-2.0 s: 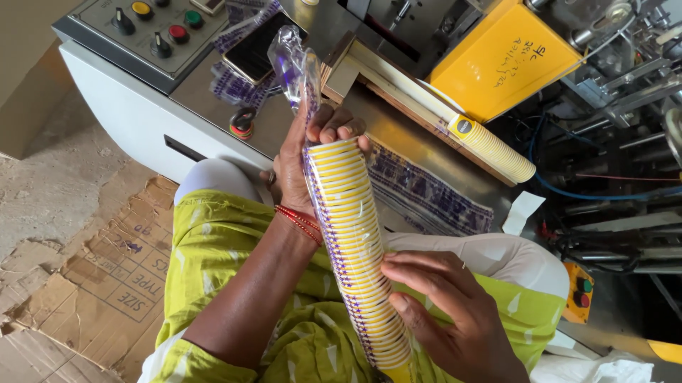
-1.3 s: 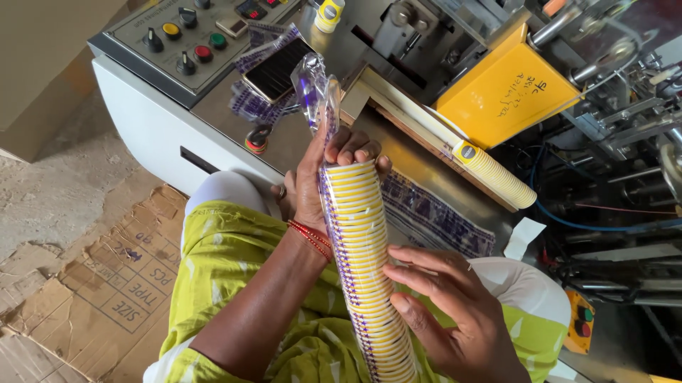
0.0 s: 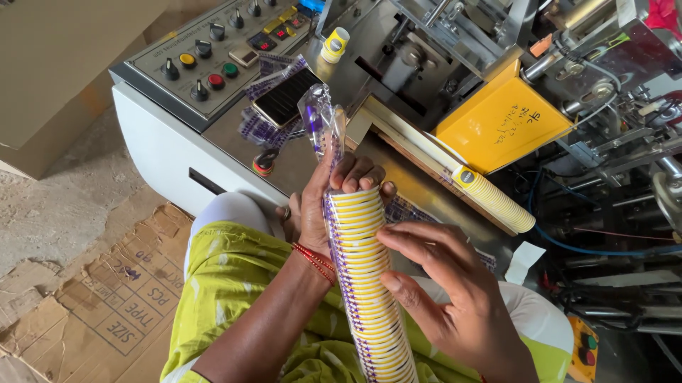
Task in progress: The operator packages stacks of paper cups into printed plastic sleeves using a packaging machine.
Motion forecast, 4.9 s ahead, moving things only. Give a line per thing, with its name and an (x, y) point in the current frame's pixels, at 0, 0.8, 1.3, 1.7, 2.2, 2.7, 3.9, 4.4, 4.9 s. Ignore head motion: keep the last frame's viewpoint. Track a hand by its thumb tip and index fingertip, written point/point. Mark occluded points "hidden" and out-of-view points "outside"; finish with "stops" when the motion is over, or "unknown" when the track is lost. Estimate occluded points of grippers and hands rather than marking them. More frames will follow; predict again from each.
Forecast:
sleeved stack of yellow paper cups: (368, 287) (370, 286) (466, 212) (531, 265) (571, 332) (680, 300) (477, 323) (418, 227) outside
left hand: (325, 141)/(331, 185) (333, 145)/(336, 191) (467, 208)/(460, 219) (484, 276)/(492, 231) (492, 241)/(509, 241) (487, 244)/(488, 242) (490, 289)/(493, 289) (369, 276)/(416, 224) (171, 85)/(161, 62)
right hand: (389, 278)/(387, 237) (387, 260)/(387, 219) (517, 235)/(558, 171) (590, 294)/(612, 273) (556, 248)/(549, 230) (488, 283)/(491, 273) (498, 278)/(501, 265) unknown

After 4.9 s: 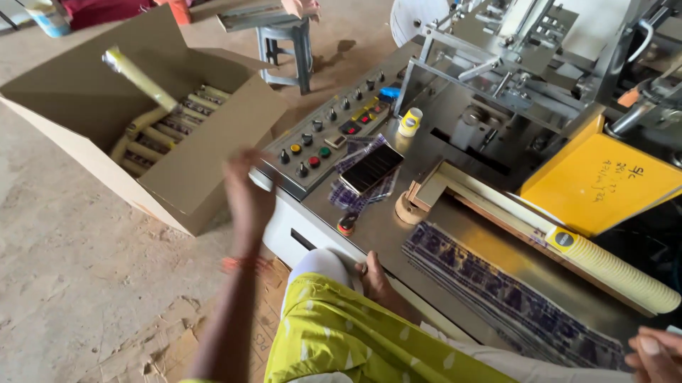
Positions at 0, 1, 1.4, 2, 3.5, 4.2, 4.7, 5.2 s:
long stack of yellow paper cups: (613, 270) (601, 267) (514, 201) stops
purple-printed plastic sleeve: (511, 293) (511, 293) (511, 293) (511, 293) (540, 305) (536, 303) (519, 302) (536, 306)
left hand: (275, 174)/(269, 160) (439, 293)/(438, 288) (441, 259)/(417, 253) (454, 272)/(440, 254) (446, 288)/(449, 263) (426, 238)/(444, 248) (421, 273)/(414, 253) (460, 279)/(442, 280)
right hand: (641, 339)/(645, 330) (616, 292)/(653, 291) (579, 301)/(581, 288) (578, 297)/(582, 283) (510, 312)/(512, 291) (508, 313)/(512, 293) (507, 314)/(510, 293) (512, 301)/(515, 289)

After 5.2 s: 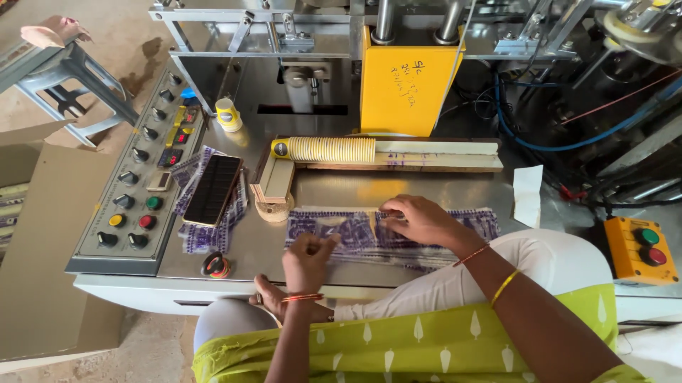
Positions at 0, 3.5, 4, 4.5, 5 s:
long stack of yellow paper cups: (324, 150) (324, 150) (324, 150) (340, 140) (332, 139)
short stack of yellow paper cups: hidden (490, 98) (412, 152) (411, 151) (396, 148)
purple-printed plastic sleeve: (382, 231) (402, 268) (402, 257) (399, 262) (394, 262)
left hand: (335, 237)/(323, 248) (311, 278)/(308, 274) (311, 277)/(307, 262) stops
right hand: (385, 225)/(384, 212) (472, 102)/(478, 92) (454, 134)/(453, 130) (443, 142)/(441, 139) (394, 158)/(395, 138)

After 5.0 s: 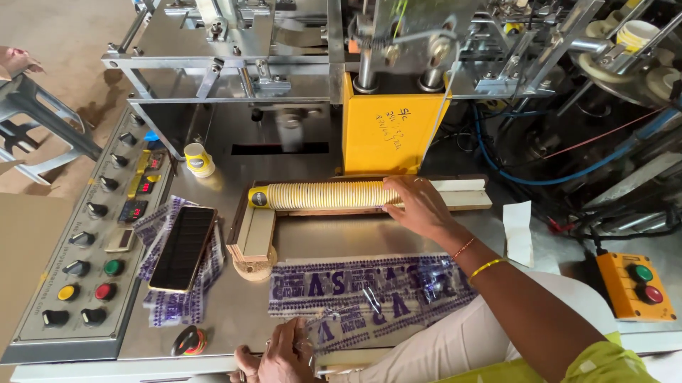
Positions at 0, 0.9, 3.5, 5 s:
long stack of yellow paper cups: (325, 196) (312, 208) outside outside
short stack of yellow paper cups: (389, 194) (439, 196) stops
purple-printed plastic sleeve: (389, 310) (388, 312) outside outside
right hand: (387, 205)/(388, 184) (369, 232)/(365, 200) outside outside

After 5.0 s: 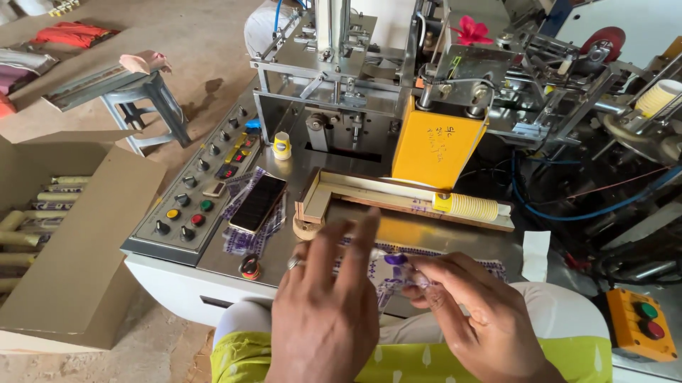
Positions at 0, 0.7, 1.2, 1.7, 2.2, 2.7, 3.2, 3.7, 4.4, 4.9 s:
long stack of yellow paper cups: (386, 287) (357, 274) (415, 314) (398, 321) (380, 319) (396, 312) (386, 305) (296, 223) hidden hidden
purple-printed plastic sleeve: (392, 271) (372, 271) (411, 306) (398, 321) (380, 319) (395, 310) (386, 305) (296, 223) hidden hidden
left hand: (358, 275)/(357, 212) (356, 291)/(370, 276) (416, 331)/(420, 310) (385, 310)/(384, 278) (373, 306)/(372, 297) (381, 306)/(390, 323) (350, 286)/(353, 273) (292, 277)/(288, 261) (258, 271)/(258, 263) (361, 301)/(360, 292)
right hand: (431, 286)/(415, 258) (430, 304)/(423, 286) (420, 291)/(406, 279) (402, 294)/(389, 284) (393, 314)/(401, 299) (410, 319)/(417, 313) (428, 310)/(430, 318) (294, 276)/(278, 295) (468, 274)/(466, 259) (475, 222)/(499, 225)

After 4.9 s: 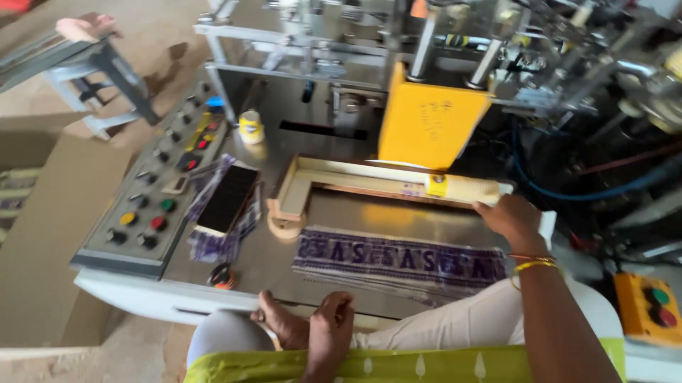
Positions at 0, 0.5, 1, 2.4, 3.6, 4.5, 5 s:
short stack of yellow paper cups: (462, 189) (323, 173) stops
purple-printed plastic sleeve: (400, 256) (400, 256) (395, 264) (408, 281) (382, 278) (362, 273) (365, 274)
left hand: (348, 308)/(346, 298) (351, 302)/(349, 295) (347, 299)/(345, 296) (344, 300)/(339, 293) (300, 293)/(303, 288) (263, 292)/(263, 287) (264, 295)/(272, 290)
right hand: (468, 207)/(493, 207) (421, 230)/(416, 222) (374, 277)/(382, 269) (367, 296)/(379, 299) (388, 275)/(389, 267) (407, 278)/(410, 258) (404, 280)/(409, 257)

